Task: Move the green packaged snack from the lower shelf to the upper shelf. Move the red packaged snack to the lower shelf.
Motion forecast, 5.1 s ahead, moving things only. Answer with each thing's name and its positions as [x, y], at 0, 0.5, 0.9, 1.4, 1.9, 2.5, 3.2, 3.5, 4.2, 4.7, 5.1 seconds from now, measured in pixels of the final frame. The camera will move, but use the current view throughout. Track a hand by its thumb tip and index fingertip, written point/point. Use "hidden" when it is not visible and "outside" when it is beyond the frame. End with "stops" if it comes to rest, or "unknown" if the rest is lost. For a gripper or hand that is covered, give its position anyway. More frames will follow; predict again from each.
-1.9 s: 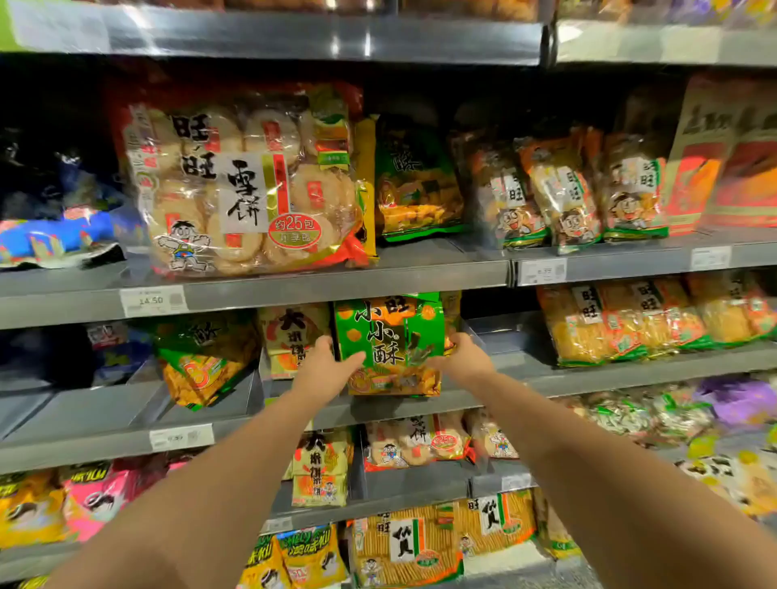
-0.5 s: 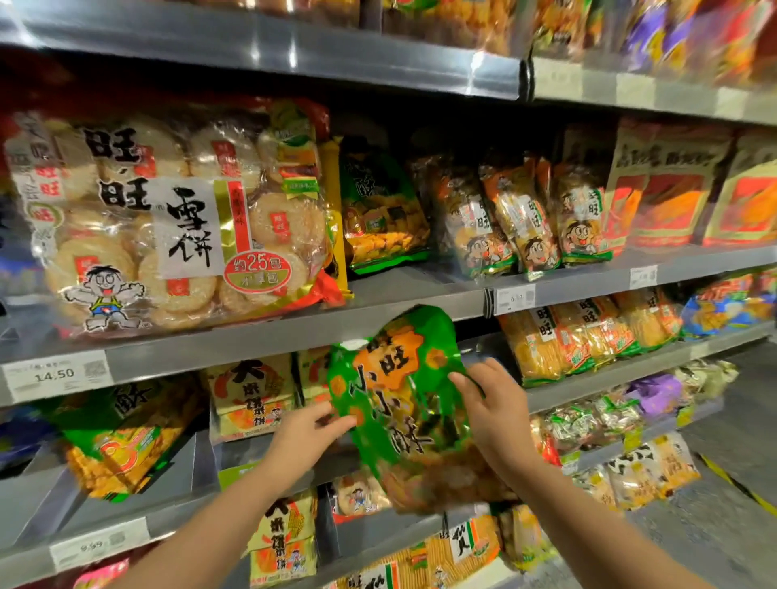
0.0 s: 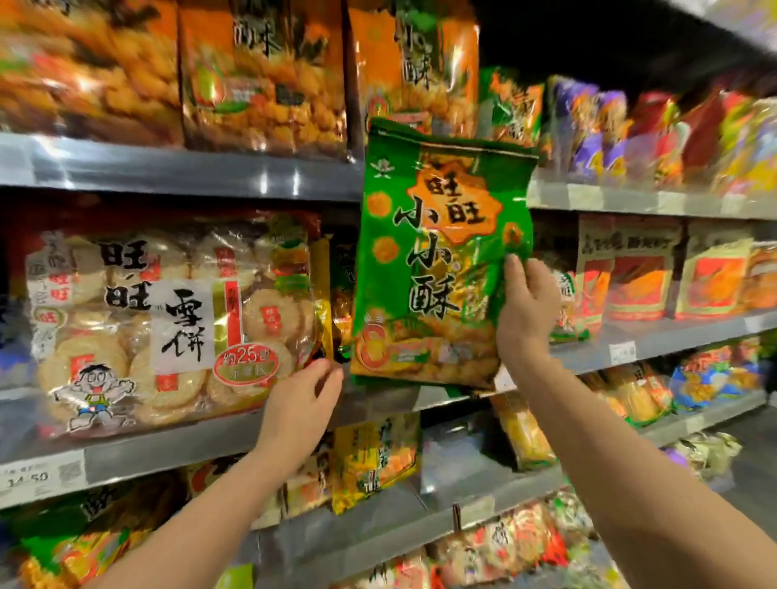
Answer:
green snack bag: [439, 257] [398, 298] [396, 292] [397, 290] [388, 287] [398, 291] [398, 291] [398, 291] [398, 291] [398, 291] hidden
red rice cracker bag: [170, 322] [170, 322] [170, 322] [170, 322] [170, 322] [170, 322] [185, 307] [155, 307] [317, 336] [460, 548] outside
left hand: [337, 366]/[344, 377] [354, 352]/[340, 322] [381, 326]/[368, 265] [373, 346]/[351, 286] [347, 358]/[335, 297] [340, 344]/[323, 310] [155, 370]/[100, 335] [120, 375]/[53, 348] [162, 430]/[150, 412] outside outside
right hand: [510, 258]/[514, 287] [458, 280]/[450, 300] [421, 289]/[435, 259] [440, 334]/[443, 311] [461, 312]/[458, 291] [374, 311]/[371, 304] [245, 313]/[323, 292] [233, 307]/[277, 287] [374, 328]/[411, 318] [541, 547]/[554, 508] outside

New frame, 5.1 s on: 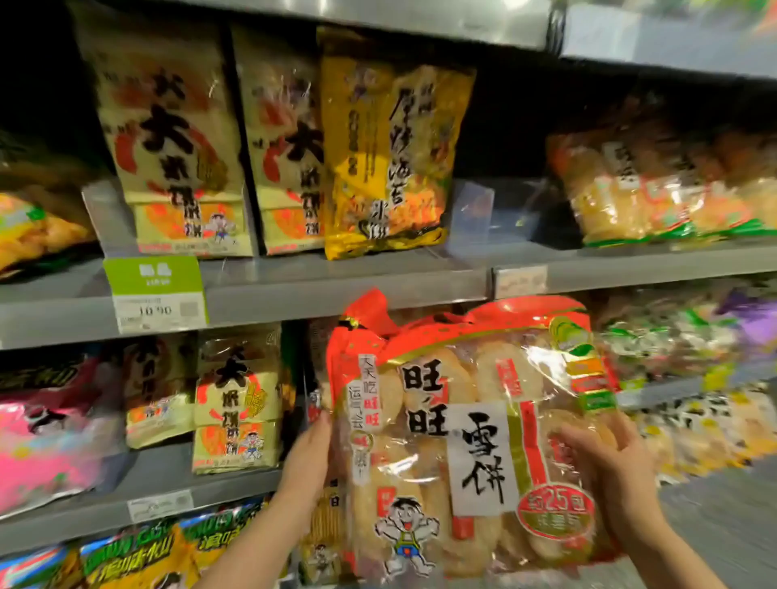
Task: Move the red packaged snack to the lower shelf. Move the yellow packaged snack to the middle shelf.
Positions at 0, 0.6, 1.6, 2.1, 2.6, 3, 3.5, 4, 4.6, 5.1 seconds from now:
red rice cracker bag: [474, 440] [382, 373] [376, 361] [380, 363] [391, 367] stops
pale yellow rice cracker pack: [237, 398] [237, 398] [237, 398] [237, 398] [237, 398] [238, 400] [256, 371] [260, 380] [280, 397] [309, 431]
pale yellow rice cracker pack: [159, 391] [159, 391] [159, 391] [159, 391] [159, 391] [159, 391] [148, 381] [172, 378] [181, 402] [214, 444]
left hand: [337, 397]/[339, 419] [377, 430]/[328, 381] [368, 414]/[333, 358] [337, 417]/[349, 370] [337, 419]/[337, 382] [193, 443]/[190, 426] [170, 422]/[121, 406] [194, 386]/[133, 404] [199, 407]/[133, 389] [232, 466]/[177, 414]
right hand: [550, 436]/[568, 415] [438, 340]/[454, 343] [398, 382]/[427, 353] [391, 410]/[440, 364] [343, 400]/[353, 369] [225, 407]/[279, 361] [240, 378]/[293, 353] [244, 391]/[304, 345] [263, 408]/[319, 349] [296, 447]/[340, 380]

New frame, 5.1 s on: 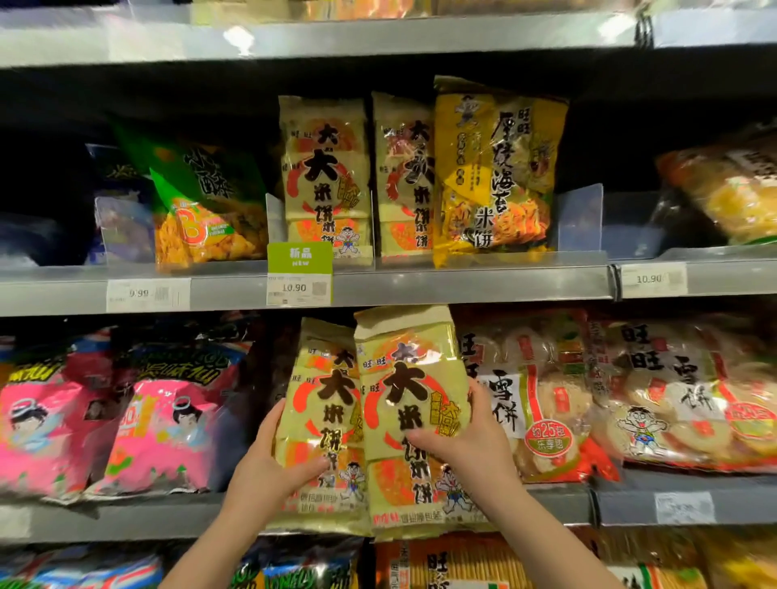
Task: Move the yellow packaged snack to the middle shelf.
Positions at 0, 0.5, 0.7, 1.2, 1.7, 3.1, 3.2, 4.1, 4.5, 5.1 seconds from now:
pale yellow rice cracker pack: [416, 419] [412, 447] [409, 384] [466, 143] [445, 152] [456, 191] [456, 190] [340, 112] [294, 117] [317, 129]
pale yellow rice cracker pack: [322, 425] [277, 469] [268, 406] [261, 129] [304, 119] [317, 167] [316, 167] [270, 135] hidden hidden
left hand: [335, 457]/[292, 397] [282, 516]/[238, 424] [271, 481]/[220, 392] [287, 215]/[206, 151] [309, 182]/[245, 112] [356, 235]/[342, 151] [358, 227]/[344, 147] [305, 225]/[310, 236] [300, 219]/[303, 210] [303, 222]/[303, 223]
right hand: [403, 433]/[449, 373] [393, 488]/[442, 390] [396, 425]/[449, 338] [432, 197]/[519, 140] [422, 195]/[501, 134] [436, 214]/[512, 160] [434, 214]/[510, 163] [322, 147]/[397, 103] [288, 148]/[347, 96] [296, 155]/[363, 117]

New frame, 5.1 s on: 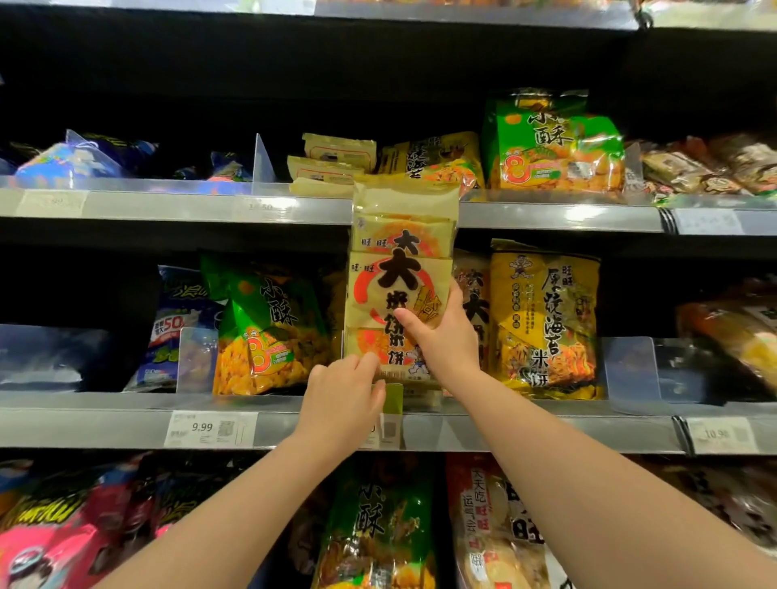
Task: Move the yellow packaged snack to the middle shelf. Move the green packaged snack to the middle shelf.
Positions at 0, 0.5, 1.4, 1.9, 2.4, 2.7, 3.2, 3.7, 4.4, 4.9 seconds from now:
pale yellow rice cracker pack: [401, 282] [395, 298] [393, 314] [395, 316] [397, 308] stops
green snack bag: [379, 528] [379, 528] [379, 528] [379, 528] [379, 528] [379, 528] [376, 537] [368, 535] outside outside
left hand: [385, 364]/[380, 363] [386, 362]/[376, 307] [409, 348]/[397, 256] [390, 365]/[361, 292] [270, 377]/[262, 400] [291, 458]/[293, 464] [329, 557]/[301, 526] [335, 570]/[298, 529] outside/[282, 558] outside
right hand: [386, 305]/[439, 272] [394, 319]/[450, 283] [382, 321]/[398, 247] [373, 348]/[386, 303] [337, 389]/[330, 394] [346, 483]/[331, 473] [377, 575]/[446, 571] [367, 575]/[416, 558] outside outside

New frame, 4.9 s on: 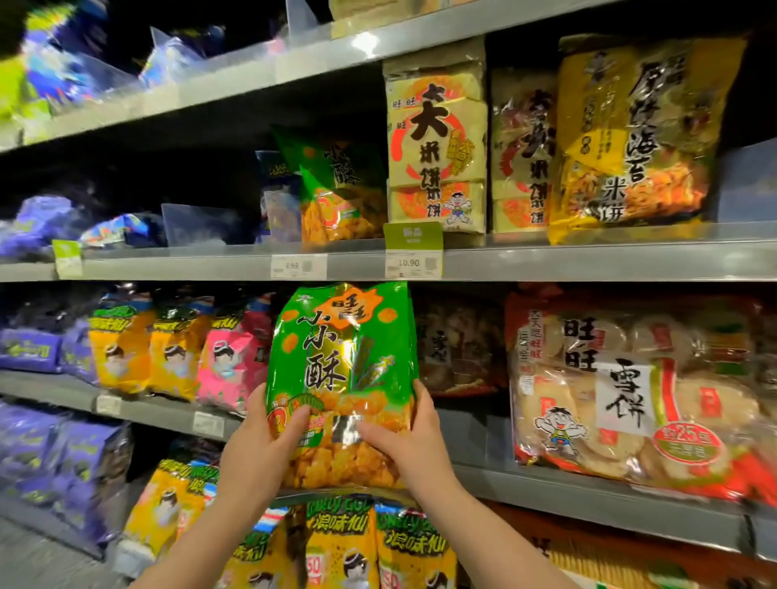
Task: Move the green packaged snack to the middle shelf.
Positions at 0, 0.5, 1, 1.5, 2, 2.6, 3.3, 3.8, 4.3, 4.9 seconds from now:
green snack bag: [342, 389] [175, 378] [144, 144] outside outside outside outside outside outside outside
left hand: [310, 401]/[267, 375] [153, 424]/[112, 403] [155, 276]/[103, 245] outside outside outside outside/[422, 3] outside [421, 11]/[412, 31] [300, 13]/[307, 24]
right hand: [350, 425]/[404, 372] [198, 447]/[268, 370] [219, 293]/[263, 225] outside outside outside outside outside outside outside

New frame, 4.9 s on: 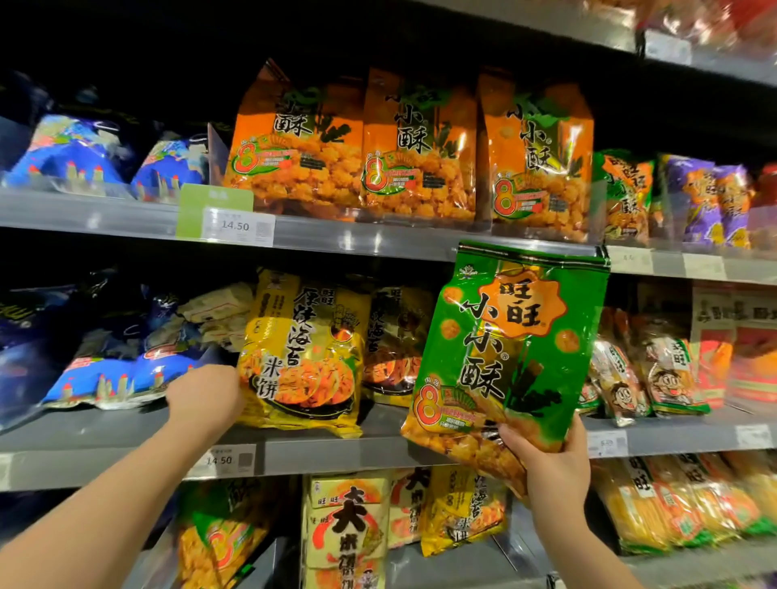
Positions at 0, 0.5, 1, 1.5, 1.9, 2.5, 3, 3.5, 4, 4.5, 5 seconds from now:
green snack bag: [507, 362] [520, 363] [518, 368] [515, 368] [504, 366] [516, 362] [550, 364] [547, 367] [533, 367] [431, 367] [394, 339]
yellow seaweed cracker bag: [303, 352] [311, 351] [322, 355] [342, 343] [271, 346] [276, 354] stops
yellow seaweed cracker bag: [398, 342] [398, 342] [398, 342] [398, 342] [398, 342] [398, 342] [402, 332] [393, 334] [395, 339] [363, 311] hidden
left hand: [221, 388]/[226, 390] [340, 376]/[337, 371] [272, 355]/[253, 371] [286, 365]/[282, 384] [211, 373]/[202, 384] [345, 379]/[336, 390] [408, 393]/[405, 389] [390, 402]/[410, 380] [417, 379]/[413, 370] [373, 368]/[365, 338] [383, 390]/[341, 328]
right hand: [498, 427]/[547, 396] [507, 430]/[559, 401] [508, 430]/[558, 403] [505, 433]/[553, 406] [488, 432]/[537, 407] [504, 432]/[548, 405] [538, 437]/[582, 409] [540, 439]/[582, 407] [532, 442]/[571, 408] [452, 414]/[466, 392] [412, 356]/[443, 335]

